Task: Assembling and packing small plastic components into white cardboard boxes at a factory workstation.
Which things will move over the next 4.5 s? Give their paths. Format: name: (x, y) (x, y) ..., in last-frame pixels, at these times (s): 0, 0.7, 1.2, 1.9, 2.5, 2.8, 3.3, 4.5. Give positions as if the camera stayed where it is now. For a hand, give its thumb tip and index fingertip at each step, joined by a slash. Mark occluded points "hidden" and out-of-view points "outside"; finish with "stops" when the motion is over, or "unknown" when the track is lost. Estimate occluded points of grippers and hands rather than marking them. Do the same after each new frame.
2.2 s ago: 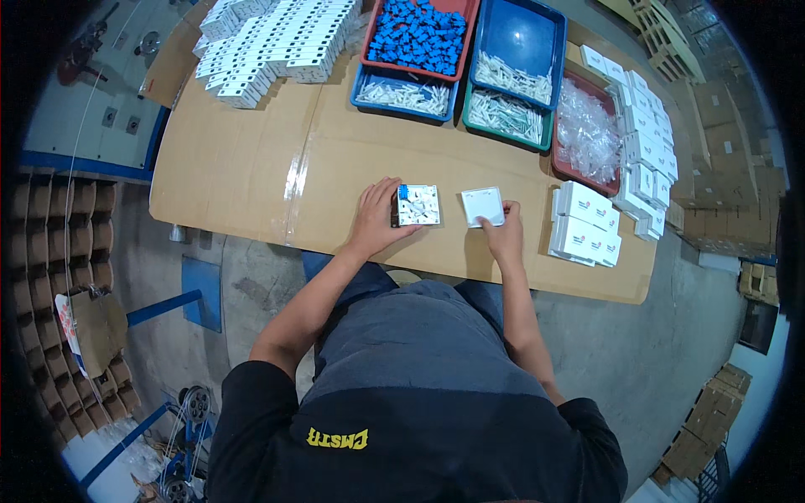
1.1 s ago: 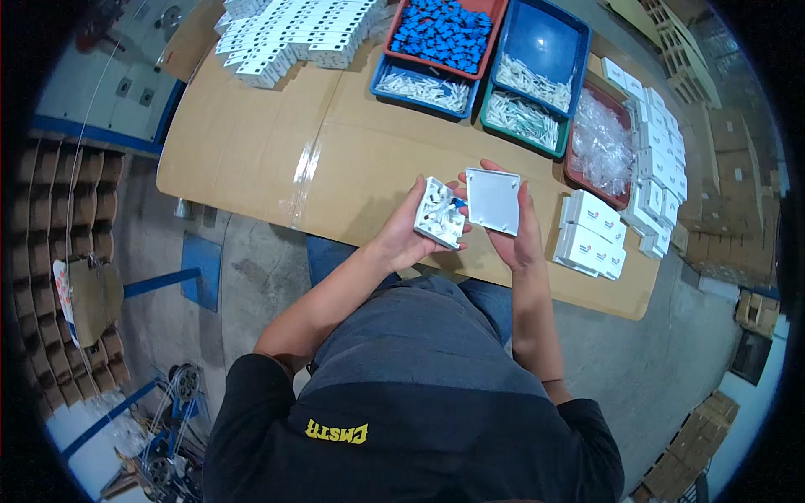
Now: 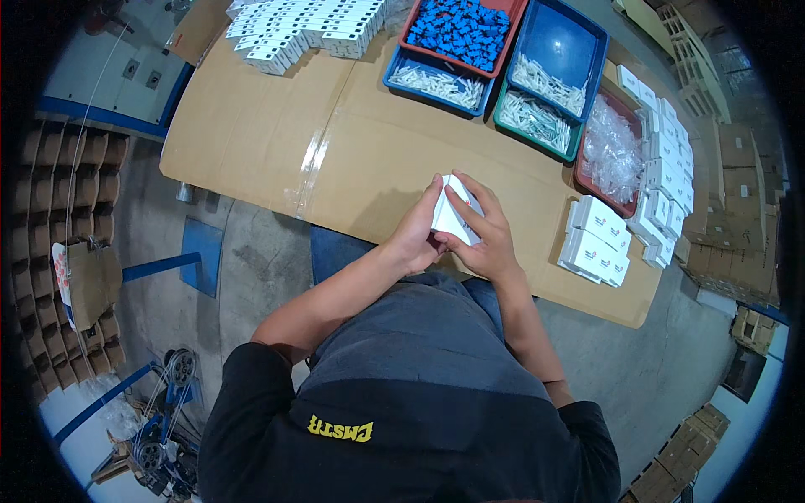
white plastic lid with logo: (458, 210) (457, 212) (456, 198) (462, 183) (476, 164) (463, 173) (452, 177) (453, 182)
left hand: (434, 177)/(467, 190) (433, 181)/(463, 190) (416, 164)/(469, 182) (408, 157)/(464, 173) (422, 163)/(477, 179) (423, 164)/(473, 178) (420, 161)/(467, 175) (427, 167)/(471, 179)
right hand: (435, 238)/(445, 190) (436, 240)/(443, 192) (449, 233)/(450, 176) (452, 222)/(444, 157) (478, 146)/(444, 144) (456, 163)/(434, 163) (448, 174)/(427, 168) (451, 183)/(431, 177)

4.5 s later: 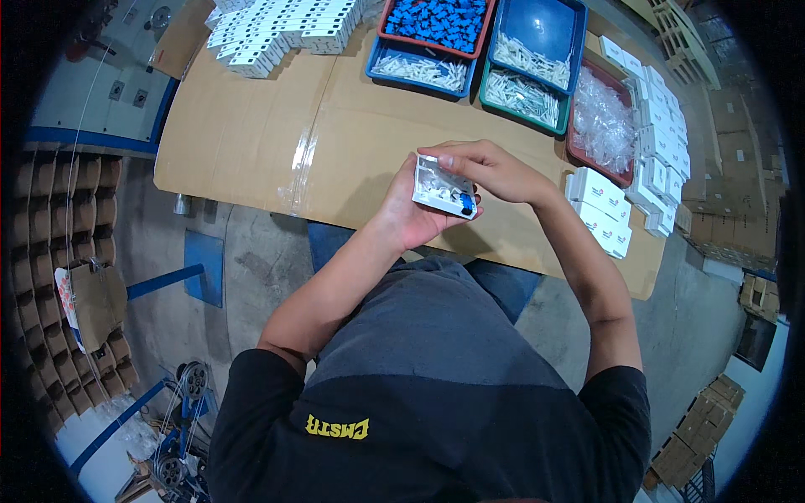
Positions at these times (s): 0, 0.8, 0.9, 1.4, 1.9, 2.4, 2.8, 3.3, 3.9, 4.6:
white plastic box base with small parts: (444, 189) (434, 190) (435, 191) (428, 205) (417, 192) (436, 171) (455, 165) (445, 168) (450, 167) (443, 166)
white plastic lid with logo: (443, 162) (434, 169) (434, 173) (437, 186) (439, 189) (451, 179) (463, 184) stops
left hand: (416, 150)/(461, 158) (409, 157)/(448, 158) (408, 157)/(448, 159) (408, 151)/(450, 161) (404, 142)/(452, 152) (454, 193)/(453, 132) (432, 167)/(460, 136) (433, 147)/(467, 158) (443, 155)/(468, 159) (431, 149)/(459, 152)
right hand: (440, 163)/(421, 160) (425, 167)/(411, 165) (425, 171)/(410, 166) (434, 200)/(415, 162) (435, 232)/(420, 155) (452, 211)/(457, 155) (472, 186)/(478, 144) (436, 202)/(458, 137) (441, 205)/(455, 148) (440, 207)/(458, 145)

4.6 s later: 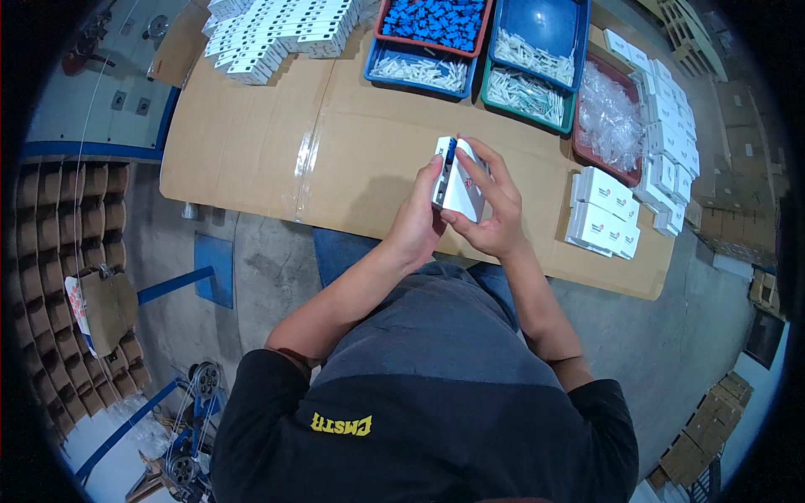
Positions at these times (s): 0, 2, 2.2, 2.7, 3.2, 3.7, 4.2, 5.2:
white plastic box base with small parts: (441, 174) (453, 153) (451, 151) (464, 157) (448, 191) (448, 202) (446, 196) (465, 196)
white plastic lid with logo: (463, 186) (454, 183) (452, 179) (477, 154) (452, 177) (449, 191) (449, 183) (465, 181)
left hand: (428, 156)/(459, 157) (442, 197)/(442, 168) (441, 195)/(442, 167) (455, 212)/(451, 148) (444, 198)/(438, 167) (449, 214)/(443, 186) (440, 206)/(433, 176) (437, 200)/(435, 169)
right hand: (439, 216)/(455, 153) (457, 213)/(460, 190) (455, 205)/(458, 186) (450, 193)/(475, 152) (469, 203)/(472, 162) (457, 216)/(460, 186) (454, 216)/(460, 173) (463, 205)/(466, 163)

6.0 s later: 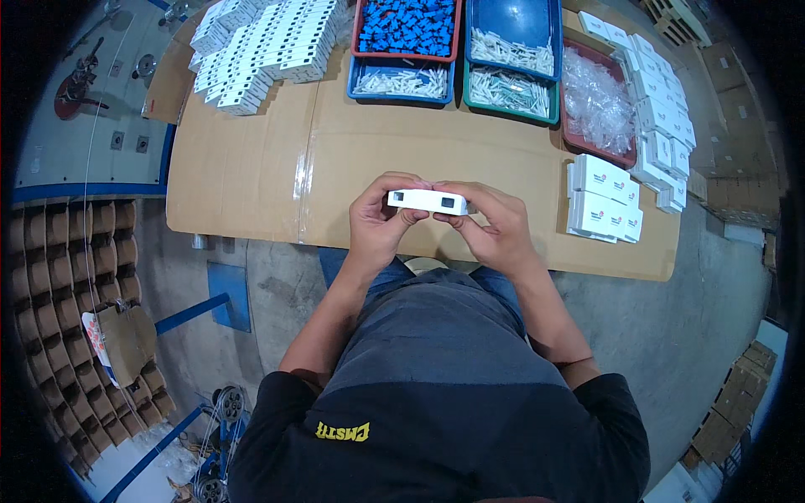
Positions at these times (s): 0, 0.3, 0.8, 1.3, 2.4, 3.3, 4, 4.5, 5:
white plastic box base with small parts: (428, 201) (426, 193) (430, 188) (440, 188) hidden (321, 39) outside outside outside
white plastic lid with logo: (429, 191) (427, 182) hidden hidden (437, 136) (321, 33) (278, 2) outside outside
left hand: (428, 211)/(419, 186) (404, 200)/(400, 173) (406, 186)/(409, 166) (421, 180)/(417, 150) (324, 164)/(313, 152) (332, 164)/(313, 155) (342, 165)/(319, 158) (346, 165)/(322, 159) (349, 161)/(320, 155)
right hand: (443, 215)/(440, 189) (436, 206)/(437, 175) (446, 207)/(449, 177) (461, 185)/(467, 153) (472, 174)/(468, 171) (381, 59)/(384, 45) outside outside (289, 2)/outside

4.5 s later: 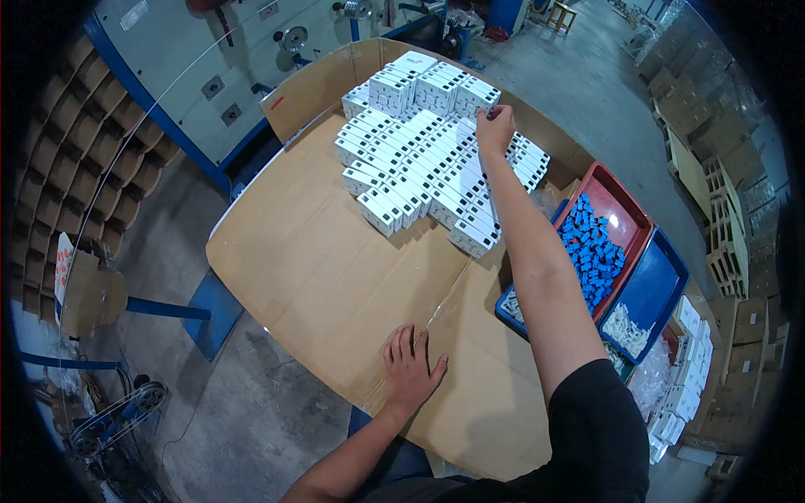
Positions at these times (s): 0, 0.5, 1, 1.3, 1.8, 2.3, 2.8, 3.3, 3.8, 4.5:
white plastic box with logo lid: (612, 471) (612, 471) (612, 471) (612, 471) (612, 471) (612, 471) (613, 458) (628, 486) (605, 488) outside
left hand: (445, 356)/(423, 333) (449, 355)/(425, 329) (446, 344)/(424, 318) (413, 318)/(396, 300) (435, 414)/(437, 403) (445, 413)/(450, 404) (447, 408)/(449, 400) (445, 410)/(446, 401) (450, 413)/(451, 401) outside/(542, 481)
right hand: (479, 109)/(493, 111) (493, 129)/(505, 132) (502, 396)/(505, 389) (498, 445)/(499, 438) (504, 454)/(506, 448) (596, 460)/(602, 457) (612, 452)/(617, 460) (621, 484)/(626, 488) (610, 490)/(611, 480) (543, 492)/(559, 471)

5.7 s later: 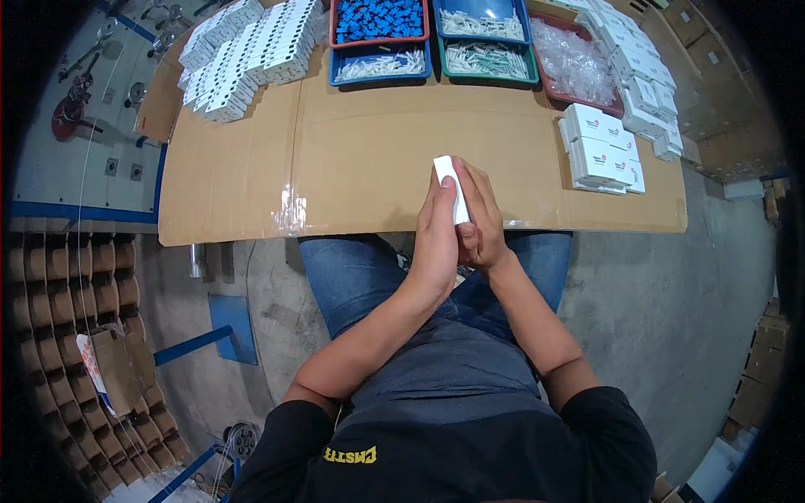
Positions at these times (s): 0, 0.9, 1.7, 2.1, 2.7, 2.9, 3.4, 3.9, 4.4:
white plastic box with logo lid: (450, 189) (450, 192) (453, 193) (452, 187) (448, 187) (447, 189) (453, 187) (440, 208) (432, 209)
left hand: (439, 180)/(460, 184) (432, 174)/(454, 174) (436, 174)/(465, 181) (443, 177)/(468, 185) (440, 181)/(461, 183) (439, 182)/(465, 186) (441, 178)/(451, 174) (407, 172)/(451, 178) (399, 178)/(445, 184)
right hand: (461, 225)/(456, 161) (493, 197)/(455, 155) (444, 212)/(446, 162) (452, 217)/(457, 162) (461, 215)/(452, 166) (462, 215)/(450, 167) (474, 188)/(451, 156) (428, 249)/(433, 173) (428, 230)/(428, 183)

